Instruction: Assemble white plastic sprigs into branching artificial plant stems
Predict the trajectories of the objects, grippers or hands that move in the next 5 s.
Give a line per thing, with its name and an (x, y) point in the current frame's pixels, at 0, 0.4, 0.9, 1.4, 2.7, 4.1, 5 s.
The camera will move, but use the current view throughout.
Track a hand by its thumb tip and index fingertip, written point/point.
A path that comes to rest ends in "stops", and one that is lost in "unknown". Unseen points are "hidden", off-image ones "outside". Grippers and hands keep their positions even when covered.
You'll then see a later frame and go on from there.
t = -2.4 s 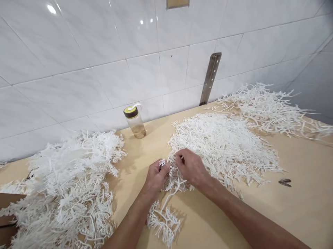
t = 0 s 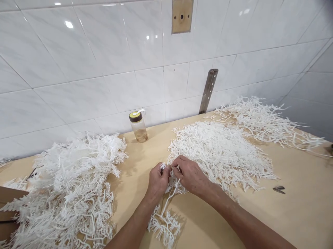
right hand: (176, 167)/(173, 170) (174, 167)/(173, 170) (193, 146)/(193, 147) (173, 166)/(169, 168) (174, 168)/(170, 169) (175, 173)/(176, 177) (172, 167)/(170, 168)

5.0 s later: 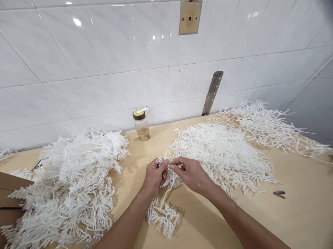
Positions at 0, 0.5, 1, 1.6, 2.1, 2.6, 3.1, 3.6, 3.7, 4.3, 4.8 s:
right hand: (173, 165)/(171, 167) (174, 169)/(172, 173) (172, 167)/(174, 175) (174, 170)/(175, 174) (175, 166)/(176, 169) (178, 161)/(178, 164) (174, 169)/(173, 171) (172, 170)/(172, 172) (172, 170)/(172, 171) (174, 172)/(174, 176) (180, 155)/(181, 158)

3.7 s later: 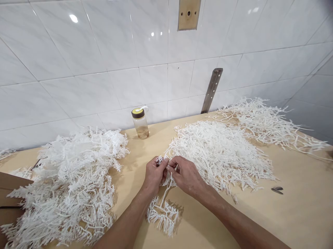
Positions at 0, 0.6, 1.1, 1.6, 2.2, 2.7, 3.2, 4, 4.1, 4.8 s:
left hand: (171, 158)/(165, 166) (171, 159)/(165, 167) (172, 161)/(167, 166) (171, 161)/(165, 156) (170, 161)/(165, 156) (167, 160)/(168, 158) (170, 165)/(172, 160) (173, 163)/(171, 168) (174, 163)/(172, 165) (169, 157)/(165, 165)
right hand: (172, 167)/(171, 169) (173, 170)/(173, 173) (179, 153)/(180, 156) (195, 144)/(194, 145) (176, 160)/(175, 159) (176, 157)/(179, 155) (174, 159)/(175, 156) (175, 157)/(177, 157) (175, 157)/(177, 158) (174, 163)/(174, 171)

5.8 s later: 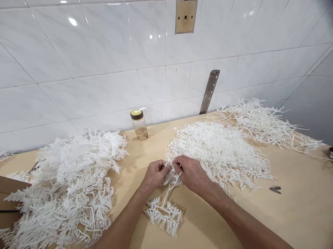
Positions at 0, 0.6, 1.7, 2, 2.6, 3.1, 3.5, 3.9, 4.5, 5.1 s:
white branching plastic stem with sprigs: (169, 190) (167, 195) (168, 191) (168, 193) (168, 197) (165, 194) stops
left hand: (174, 165)/(168, 171) (171, 163)/(165, 168) (173, 164)/(169, 169) (175, 166)/(168, 172) (173, 163)/(168, 171) (170, 160)/(164, 169) (170, 161)/(165, 168) (170, 161)/(166, 169) (168, 160)/(163, 168) (171, 162)/(166, 167)
right hand: (177, 164)/(174, 168) (176, 159)/(173, 163) (175, 164)/(172, 166) (177, 166)/(175, 168) (175, 162)/(171, 165) (173, 166)/(170, 168) (173, 166)/(170, 167) (173, 165)/(171, 167) (182, 155)/(181, 157) (171, 165)/(171, 163)

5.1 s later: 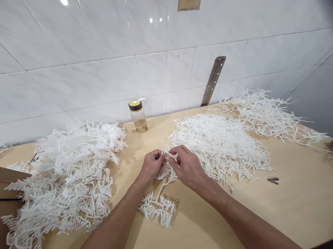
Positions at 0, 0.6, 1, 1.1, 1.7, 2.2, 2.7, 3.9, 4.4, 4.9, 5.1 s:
white branching plastic stem with sprigs: (163, 185) (164, 185) (163, 185) (163, 186) (166, 186) (171, 188) (171, 188) (168, 186) (166, 186) stops
left hand: (170, 153)/(165, 158) (170, 153)/(165, 157) (170, 154)/(165, 156) (169, 154)/(165, 156) (168, 155)/(168, 156) (169, 156)/(169, 156) (168, 154)/(167, 152) (170, 151)/(167, 150) (170, 153)/(167, 152) (171, 158)/(170, 154) (171, 158)/(171, 154)
right hand: (170, 156)/(170, 154) (172, 158)/(171, 160) (174, 160)/(172, 157) (173, 161)/(171, 158) (170, 157)/(176, 162) (172, 157)/(182, 163) (172, 156)/(183, 162) (173, 156)/(179, 161) (173, 155)/(177, 160) stops

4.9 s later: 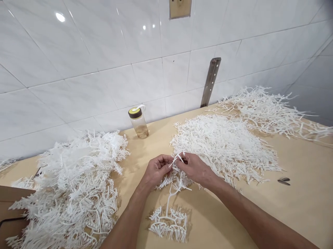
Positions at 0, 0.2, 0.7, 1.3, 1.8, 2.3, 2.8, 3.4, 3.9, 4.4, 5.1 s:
left hand: (175, 166)/(174, 161) (176, 165)/(175, 161) (171, 161)/(170, 164) (172, 160)/(172, 163) (171, 161)/(171, 164) (170, 160)/(169, 165) (171, 158)/(170, 163) (170, 159)/(170, 163) (170, 161)/(171, 163) (171, 159)/(171, 163) (172, 160)/(172, 163)
right hand: (176, 161)/(183, 166) (176, 162)/(181, 167) (176, 165)/(182, 170) (175, 163)/(183, 168) (177, 160)/(180, 166) (176, 161)/(178, 163) (176, 160)/(176, 159) (173, 164)/(180, 171) stops

